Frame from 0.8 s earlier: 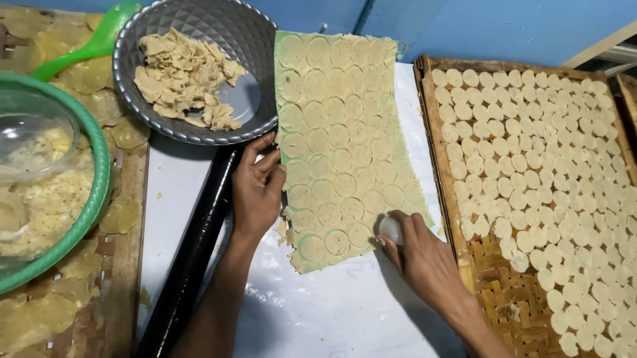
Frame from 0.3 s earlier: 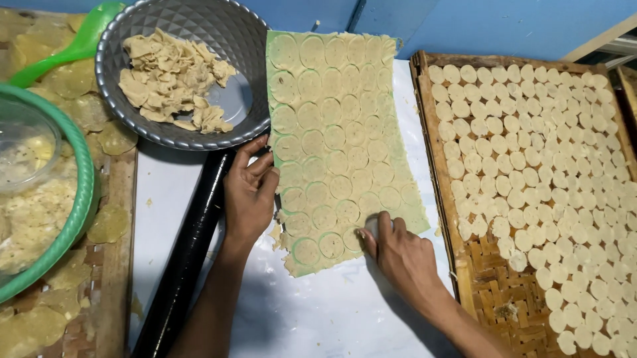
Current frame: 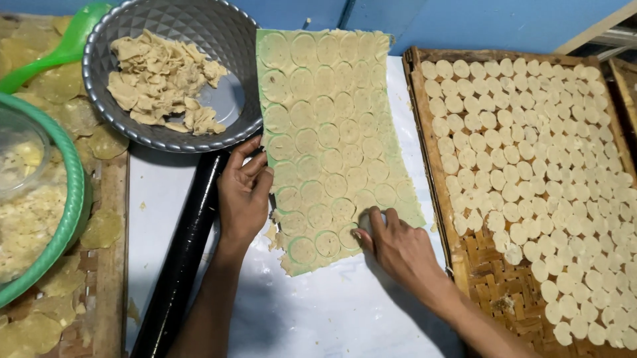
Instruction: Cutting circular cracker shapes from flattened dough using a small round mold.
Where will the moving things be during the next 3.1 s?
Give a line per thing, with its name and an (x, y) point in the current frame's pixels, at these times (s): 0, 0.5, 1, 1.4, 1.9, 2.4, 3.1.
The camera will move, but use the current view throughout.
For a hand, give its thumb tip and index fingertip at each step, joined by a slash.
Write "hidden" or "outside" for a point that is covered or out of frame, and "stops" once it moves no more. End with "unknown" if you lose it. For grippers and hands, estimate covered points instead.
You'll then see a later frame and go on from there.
small round white plastic mold: (367, 222) (400, 224) (389, 218) (387, 218) (410, 218) (404, 214) (426, 298)
left hand: (269, 176)/(260, 142) (270, 178)/(260, 145) (271, 175)/(262, 142) (266, 173)/(258, 139) (266, 172)/(259, 138) (266, 169)/(262, 138) (286, 179)/(289, 183)
right hand: (357, 227)/(374, 217) (395, 230)/(405, 209) (381, 224)/(399, 210) (380, 224)/(389, 208) (407, 222)/(416, 205) (400, 219)/(409, 210) (417, 301)/(435, 294)

